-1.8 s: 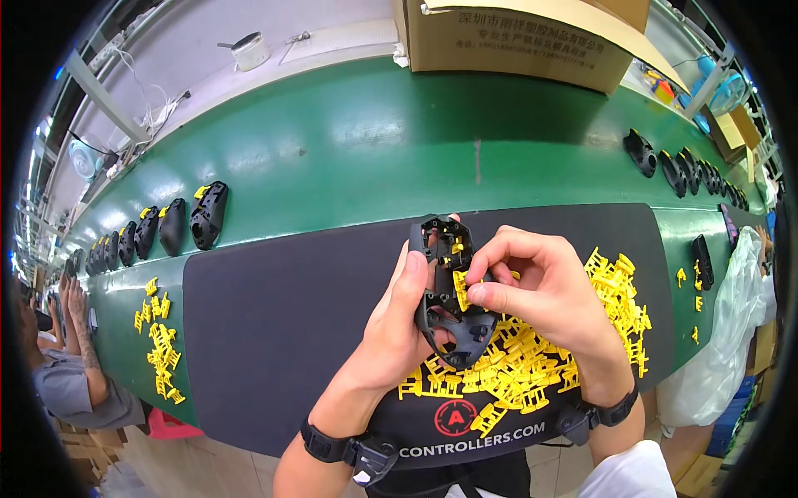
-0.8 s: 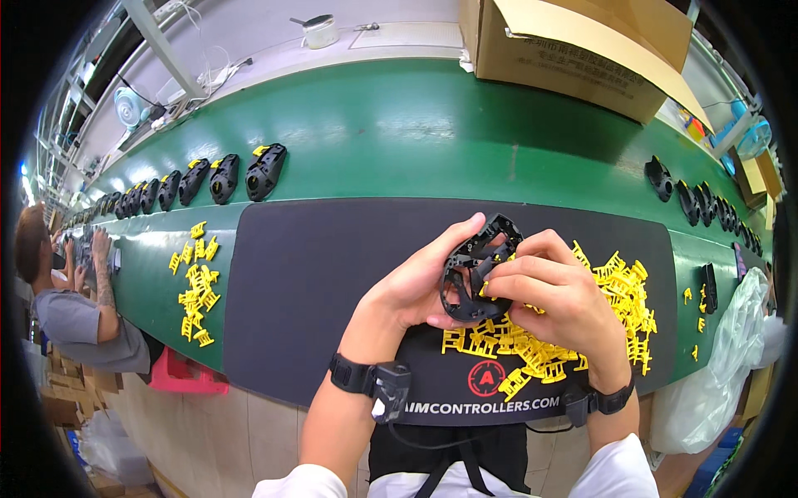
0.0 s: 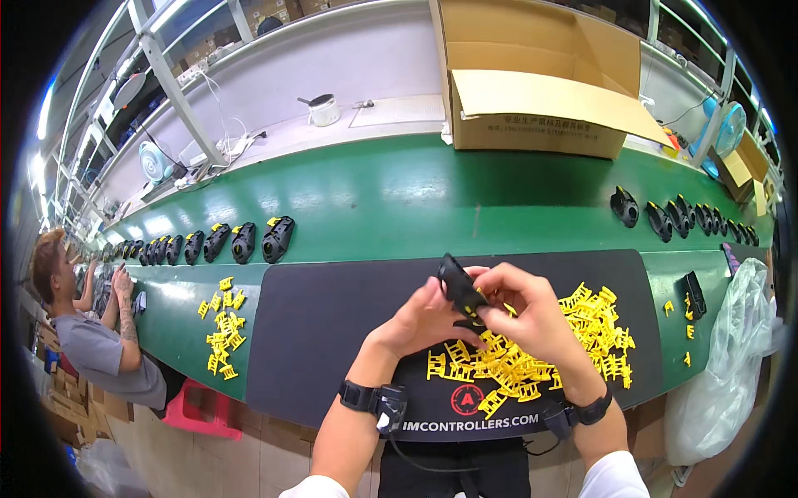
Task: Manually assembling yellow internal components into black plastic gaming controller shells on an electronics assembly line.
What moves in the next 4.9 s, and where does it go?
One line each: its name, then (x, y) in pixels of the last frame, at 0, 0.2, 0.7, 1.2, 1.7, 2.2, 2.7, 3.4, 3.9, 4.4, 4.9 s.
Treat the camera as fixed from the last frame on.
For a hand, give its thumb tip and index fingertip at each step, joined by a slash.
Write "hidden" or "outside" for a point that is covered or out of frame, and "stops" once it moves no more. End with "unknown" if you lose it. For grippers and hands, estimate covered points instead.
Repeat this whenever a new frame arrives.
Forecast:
black plastic shell: (463, 289) (466, 292) (463, 288) (453, 264) (463, 280) (469, 280) (478, 265) (456, 255) (438, 248) (441, 246) (446, 259)
yellow plastic button insert: (470, 308) (469, 313) (461, 303) (464, 281) (467, 288) (461, 291) (468, 271) hidden hidden hidden hidden
yellow plastic button insert: hidden hidden hidden hidden hidden hidden hidden hidden hidden (504, 269) (485, 262)
left hand: (431, 272)/(487, 267) (442, 273)/(478, 273) (435, 260)/(469, 275) (460, 287)/(453, 240) (462, 296)/(466, 254) (443, 265)/(475, 252) (455, 247)/(482, 244) (426, 243)/(459, 239) (407, 246)/(444, 232) (412, 241)/(429, 221) (433, 263)/(447, 235)
right hand: (484, 311)/(476, 288) (479, 308)/(472, 291) (469, 303)/(463, 290) (488, 300)/(478, 258) (483, 299)/(484, 242) (481, 300)/(480, 284) (477, 262)/(475, 268) (351, 224)/(354, 234) (465, 353)/(463, 339) (511, 262)/(503, 257) (493, 263)/(492, 246)

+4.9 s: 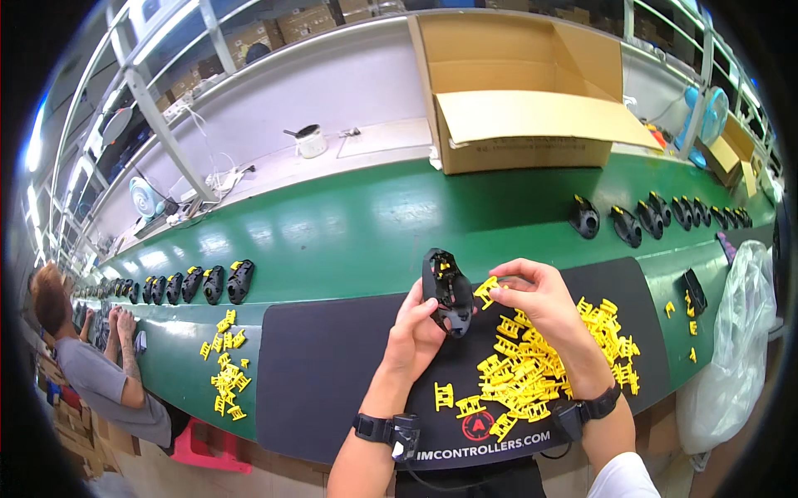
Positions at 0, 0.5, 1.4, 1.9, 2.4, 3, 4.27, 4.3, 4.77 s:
black plastic shell: (448, 293) (479, 304) (475, 299) (480, 301) (467, 315) (446, 316) (350, 252) (333, 252) (292, 273)
yellow plastic button insert: (486, 291) (479, 295) (479, 295) (480, 300) (473, 317) hidden hidden hidden hidden
left hand: (435, 299)/(446, 267) (467, 321)/(456, 278) (476, 326)/(454, 274) (475, 324)/(457, 278) (437, 306)/(465, 280) (415, 292)/(463, 290) (353, 272)/(326, 231) (335, 270)/(309, 230) (460, 251)/(444, 233)
right hand: (494, 292)/(491, 274) (488, 294)/(492, 279) (490, 292)/(492, 280) (489, 293)/(490, 284) (476, 315)/(472, 313) (477, 345)/(464, 326) (533, 272)/(532, 259) (531, 272)/(531, 262) (524, 302)/(515, 297)

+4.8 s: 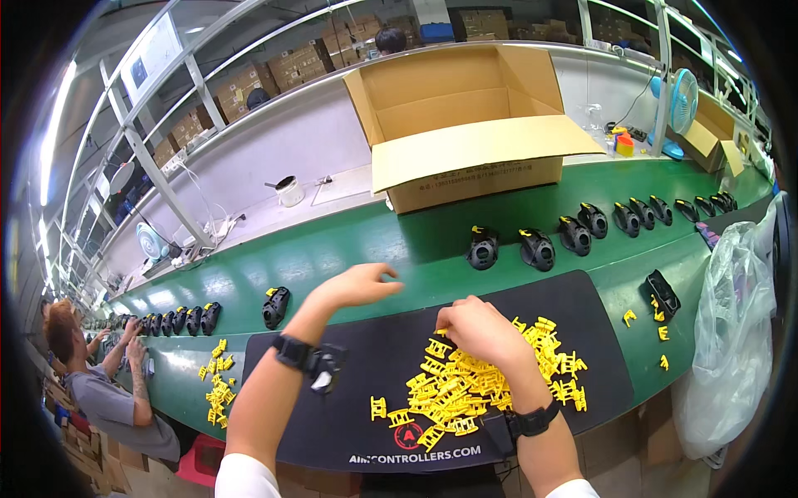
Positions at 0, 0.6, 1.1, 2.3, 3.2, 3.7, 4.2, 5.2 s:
black plastic shell: (483, 248) (437, 242) (361, 322) (365, 324) (347, 335) (334, 349) (310, 296) (289, 304)
yellow plastic button insert: (443, 332) (485, 260) (400, 323) (408, 323) (401, 341) hidden hidden hidden
left hand: (393, 286)/(384, 271) (426, 244)/(428, 229) (382, 345)/(385, 302) (407, 357)/(397, 306) (371, 329)/(404, 308) (361, 328)/(395, 334) (352, 298)/(344, 282) (496, 251)/(487, 230)
right hand: (452, 328)/(445, 324) (495, 255)/(485, 242) (411, 320)/(407, 307) (419, 317)/(417, 310) (401, 342)/(402, 337) (402, 370)/(383, 359) (463, 321)/(476, 308) (507, 247)/(503, 230)

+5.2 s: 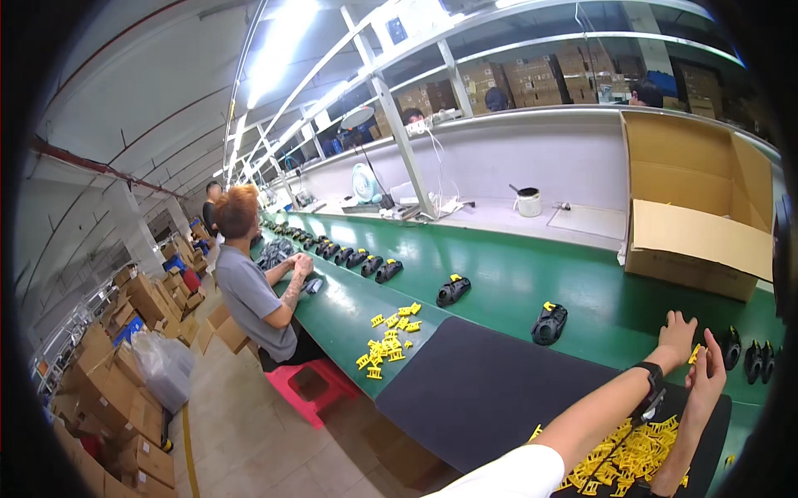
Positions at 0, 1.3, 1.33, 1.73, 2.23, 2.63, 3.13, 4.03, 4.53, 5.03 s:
black plastic shell: hidden (603, 380) (603, 380) (601, 379) (591, 389) (584, 380) (570, 386) (539, 322) stops
black plastic shell: (731, 349) (731, 349) (731, 349) (731, 349) (731, 349) (731, 349) (731, 349) (731, 349) (673, 359) (600, 363)
yellow plastic button insert: (694, 355) (609, 381) (609, 380) (608, 378) (596, 395) (590, 385) hidden hidden hidden hidden
yellow plastic button insert: hidden hidden hidden hidden hidden hidden hidden (651, 353) (689, 341) (619, 371)
left hand: (688, 349)/(689, 325) (596, 409)/(605, 344) (596, 409)/(606, 344) (596, 404)/(602, 339) (578, 376)/(611, 360) (569, 361)/(606, 356) (564, 364)/(592, 378) (610, 353)/(609, 330) (674, 355)/(679, 311) (591, 396)/(602, 336)
right hand: (704, 350)/(707, 333) (618, 380)/(622, 373) (619, 379)/(623, 372) (619, 377)/(620, 369) (598, 393)/(599, 390) (587, 392)/(598, 382) (579, 415)/(576, 399) (646, 360)/(654, 340) (695, 344)/(700, 331) (626, 371)/(628, 363)

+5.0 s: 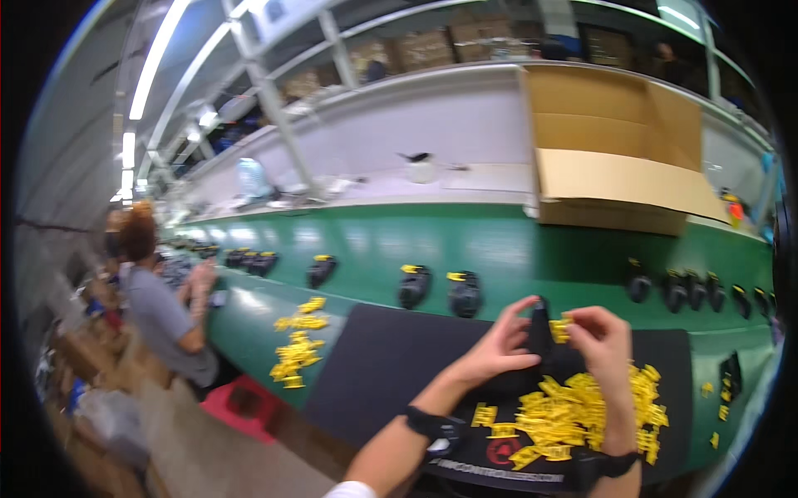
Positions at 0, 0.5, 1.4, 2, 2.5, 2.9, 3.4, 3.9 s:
black plastic shell: (540, 331) (561, 337) (554, 353) (540, 346) (526, 352) (541, 367) (513, 299) (500, 287)
yellow plastic button insert: (561, 330) (560, 335) (554, 343) (550, 348) hidden hidden hidden hidden
left hand: (536, 361)/(534, 296) (551, 374)/(544, 307) (554, 345)/(556, 313) (539, 321)/(560, 322) (530, 317)/(547, 337) (540, 331)/(545, 363) (519, 309)/(503, 276) (512, 304)/(496, 262)
right hand: (570, 329)/(569, 320) (571, 334)/(574, 325) (570, 343)/(566, 338) (553, 345)/(556, 343) (554, 368)/(540, 357) (556, 383)/(544, 372) (610, 328)/(613, 324) (546, 388)/(549, 377)

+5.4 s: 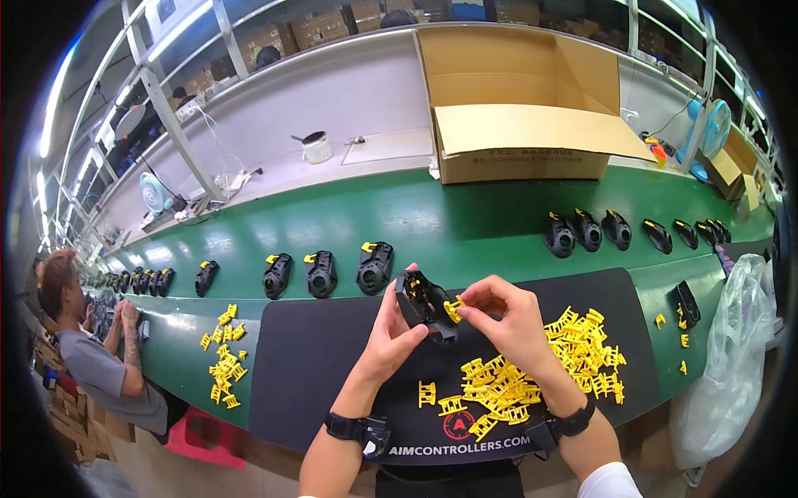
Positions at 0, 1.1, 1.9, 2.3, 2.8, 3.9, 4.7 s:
black plastic shell: (425, 306) (436, 320) (459, 316) (432, 313) (406, 342) (391, 267) (391, 267)
black plastic shell: (560, 235) (560, 235) (560, 235) (560, 235) (560, 235) (538, 226) (464, 297)
yellow plastic button insert: (454, 310) (439, 322) (459, 322) (439, 324) hidden hidden hidden
yellow plastic button insert: hidden hidden hidden hidden hidden (543, 240) (461, 301)
left hand: (427, 328)/(411, 267) (424, 318)/(432, 279) (443, 301)/(455, 278) (419, 288)/(451, 293) (398, 309)/(436, 310) (514, 247)/(500, 216) (453, 328)/(430, 264)
right hand: (464, 310)/(465, 296) (446, 323)/(442, 316) (464, 315)/(469, 313) (458, 343)/(453, 327) (434, 362)/(414, 350) (540, 243)/(538, 227) (472, 298)/(473, 287)

